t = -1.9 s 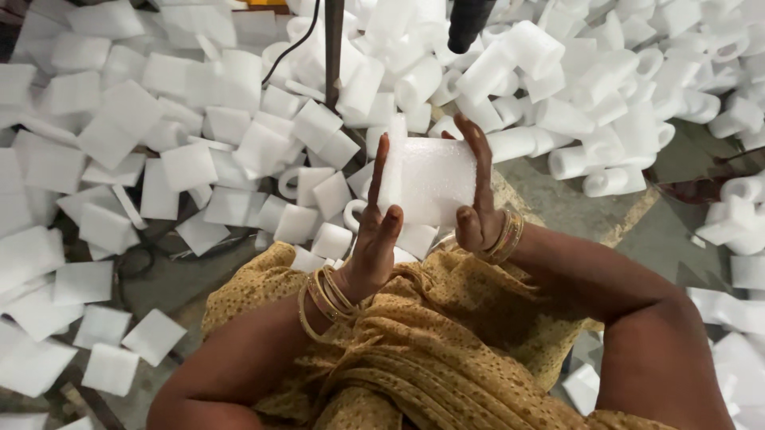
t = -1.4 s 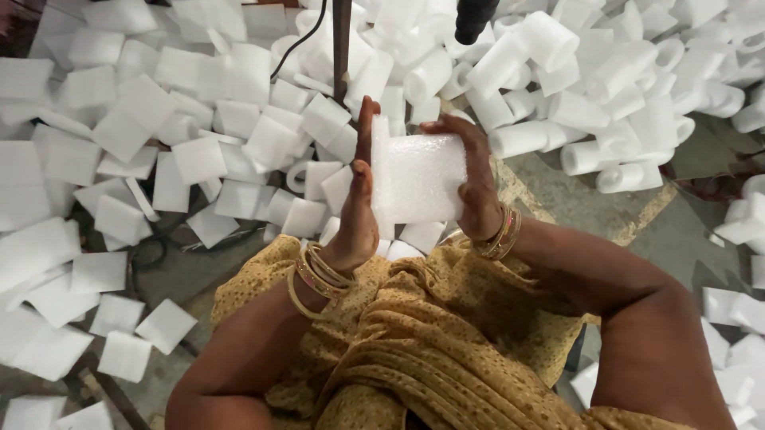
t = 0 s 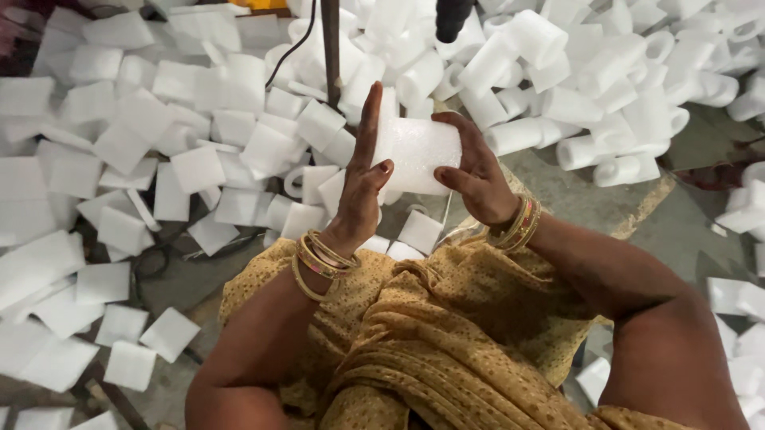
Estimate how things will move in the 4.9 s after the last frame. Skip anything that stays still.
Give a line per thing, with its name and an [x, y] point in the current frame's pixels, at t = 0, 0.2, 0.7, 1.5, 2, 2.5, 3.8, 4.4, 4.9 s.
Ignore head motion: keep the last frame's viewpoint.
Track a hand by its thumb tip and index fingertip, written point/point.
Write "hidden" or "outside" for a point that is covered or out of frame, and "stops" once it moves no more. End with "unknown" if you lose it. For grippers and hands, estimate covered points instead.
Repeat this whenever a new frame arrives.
white foam tube with square base: [416, 155] [422, 155] [445, 92] [421, 192] [404, 197] hidden hidden hidden hidden
left hand: [393, 165]/[376, 93] [397, 159]/[381, 88] [354, 121]/[351, 96] [383, 155]/[399, 113] [358, 125]/[377, 116] [305, 95]/[299, 82] [358, 160]/[356, 144] [294, 205]/[278, 173] [240, 237]/[226, 215]
right hand: [437, 177]/[437, 118] [442, 173]/[438, 119] [448, 119]/[481, 68] [422, 236]/[447, 168] [427, 179]/[416, 149] [529, 91]/[533, 81] [589, 210]/[595, 206] [570, 131]/[579, 114] [400, 210]/[414, 215]

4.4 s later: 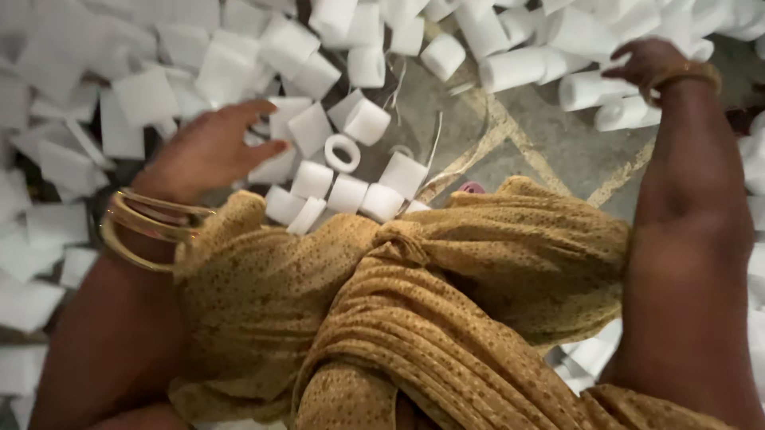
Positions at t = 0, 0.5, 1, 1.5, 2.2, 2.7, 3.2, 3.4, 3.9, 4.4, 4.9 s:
white foam tube: [381, 202] [381, 202] [381, 202] [357, 177] [377, 127] [377, 144] [373, 131] [369, 135] [370, 128] [375, 135] [376, 139]
white foam square: [307, 216] [307, 216] [307, 216] [300, 198] [322, 141] [309, 146] [306, 149] [306, 149] [306, 149] [314, 155] [298, 137]
white foam tube: [366, 122] [366, 122] [366, 122] [366, 122] [380, 97] [423, 112] stops
white foam ring: [342, 153] [342, 153] [342, 153] [342, 153] [337, 113] [341, 136] stops
white foam tube: [347, 193] [347, 193] [347, 193] [347, 193] [346, 137] [341, 172] stops
left hand: [289, 147]/[270, 108] [229, 179]/[214, 155] [250, 153]/[231, 136] [311, 209]/[282, 196] [335, 150]/[311, 129] [325, 158]/[312, 152] [349, 211]/[353, 196] [345, 203]/[348, 184] [344, 186]/[342, 178] [347, 169]/[343, 153] [288, 129]/[288, 111]
right hand: [599, 82]/[612, 63] [403, 161]/[417, 167] [362, 168]/[375, 158] [349, 162]/[360, 157] [364, 122]/[387, 95] [360, 141]/[374, 144] [350, 141]/[379, 94] [350, 147]/[371, 113] [366, 150]/[379, 117] [355, 157]/[369, 110] [369, 139]/[369, 111]

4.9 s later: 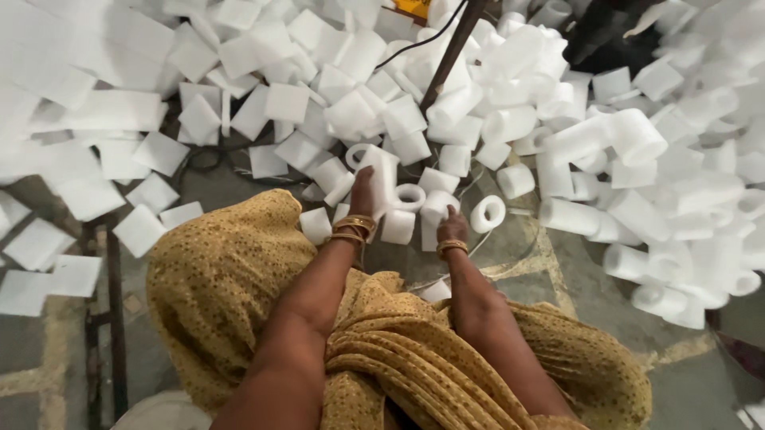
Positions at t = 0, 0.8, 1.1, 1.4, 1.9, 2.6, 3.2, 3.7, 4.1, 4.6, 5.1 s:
white foam tube: [439, 209] [460, 216] [427, 168] [401, 142] [426, 145] [501, 145] [557, 182] [534, 179] [542, 143] [567, 124] [539, 161]
white foam square: [380, 179] [384, 169] [368, 156] [367, 160] [391, 156] [438, 166] [478, 180] [485, 185] [497, 150] [512, 137] [494, 163]
left hand: [373, 170]/[379, 157] [373, 175]/[372, 162] [365, 159]/[350, 136] [362, 147]/[357, 122] [389, 129]/[410, 119] [432, 124]/[453, 123] [446, 134]/[489, 157] [452, 143]/[498, 166] [462, 112]/[512, 135] [469, 100]/[520, 125] [467, 120]/[508, 135]
right hand: [433, 207]/[443, 185] [475, 207]/[482, 207] [445, 171]/[456, 149] [430, 159]/[440, 115] [416, 197]/[456, 106] [460, 182]/[546, 113] [523, 225]/[596, 145] [511, 213]/[563, 154] [521, 173]/[569, 116] [539, 150]/[596, 93] [505, 201]/[578, 133]

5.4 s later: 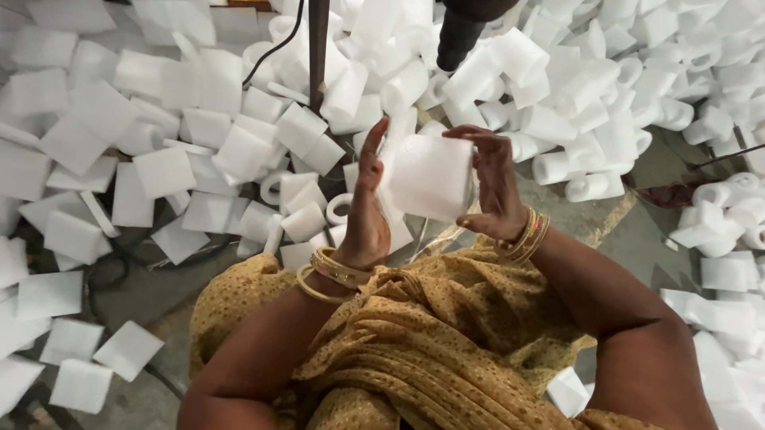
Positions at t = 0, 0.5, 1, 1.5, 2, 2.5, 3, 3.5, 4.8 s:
white foam tube: [432, 177] [437, 203] [417, 210] [416, 213] [406, 209] [404, 190] [404, 188] [411, 193] [436, 231]
white foam square: [392, 161] [397, 186] [374, 207] [378, 215] [370, 198] [363, 199] [361, 191] [366, 179] [409, 234]
left hand: [369, 164]/[388, 130] [389, 212]/[396, 142] [366, 188]/[370, 118] [376, 189]/[378, 121] [362, 154]/[387, 131] [375, 193]/[373, 143] [368, 171]/[363, 107] [357, 179]/[370, 102] [358, 126]/[355, 105]
right hand: [456, 217]/[471, 136] [449, 231]/[468, 152] [429, 242]/[434, 172] [424, 251]/[432, 172] [394, 247]/[400, 204] [412, 235]/[415, 144] [407, 236]/[415, 166] [414, 240]/[419, 197] [442, 204]/[434, 193]

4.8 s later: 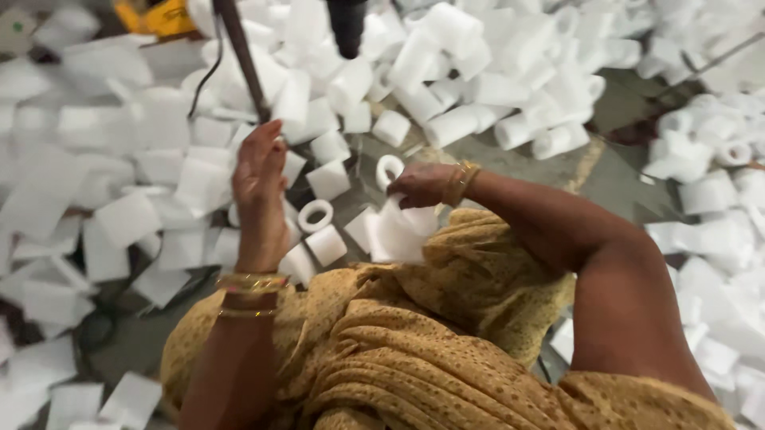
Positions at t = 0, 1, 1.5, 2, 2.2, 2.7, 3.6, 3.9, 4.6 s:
white foam tube: [390, 172] [390, 172] [365, 179] [344, 226] [343, 235] [339, 247] [257, 219] [185, 312] [224, 224]
white foam square: [360, 227] [360, 227] [360, 227] [360, 227] hidden hidden [258, 147] [237, 166] [242, 205]
left hand: [283, 147]/[279, 126] [259, 160]/[250, 141] [217, 173]/[203, 156] [210, 174]/[199, 154] [230, 172]/[220, 155] [256, 167]/[248, 151] [211, 169]/[180, 149] [206, 196]/[169, 138] [189, 197]/[206, 127]
right hand: [403, 199]/[393, 190] [402, 146]/[410, 143] [378, 173]/[391, 169] [358, 210]/[357, 202] [349, 230]/[349, 216] [351, 232]/[347, 225] [300, 184]/[283, 165] [261, 234]/[244, 207] [317, 184]/[311, 114]

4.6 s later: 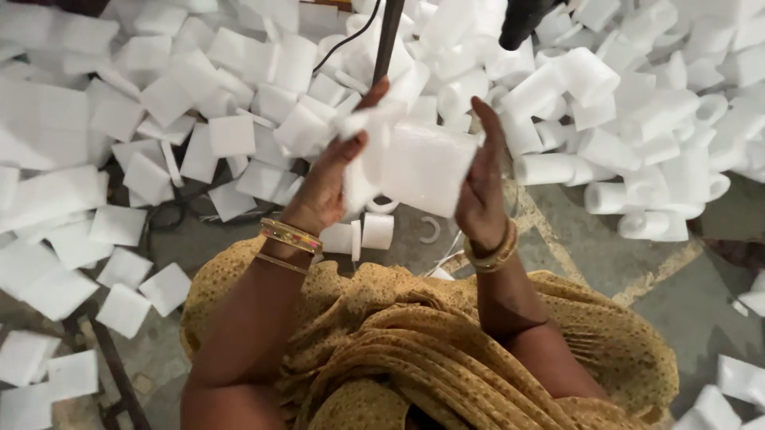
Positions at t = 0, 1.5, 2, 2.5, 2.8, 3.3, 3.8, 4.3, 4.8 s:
white foam tube: [428, 168] [455, 140] [482, 104] [500, 66] [498, 76] [448, 142] [433, 190] [400, 198] [388, 200]
white foam square: [365, 161] [410, 169] [442, 134] [454, 99] [453, 106] [404, 137] [395, 158] [366, 173] [359, 188]
left hand: [361, 135]/[385, 83] [386, 115]/[438, 130] [410, 92]/[461, 100] [407, 57]/[474, 69] [408, 64]/[472, 71] [378, 92]/[423, 87] [360, 186]/[405, 104] [308, 176]/[373, 132] [322, 150]/[377, 118]
right hand: [447, 172]/[479, 110] [426, 178]/[479, 110] [462, 130]/[511, 75] [477, 93]/[537, 28] [475, 101]/[531, 41] [427, 181]/[499, 113] [445, 218]/[466, 142] [414, 222]/[425, 155] [387, 246]/[388, 193]

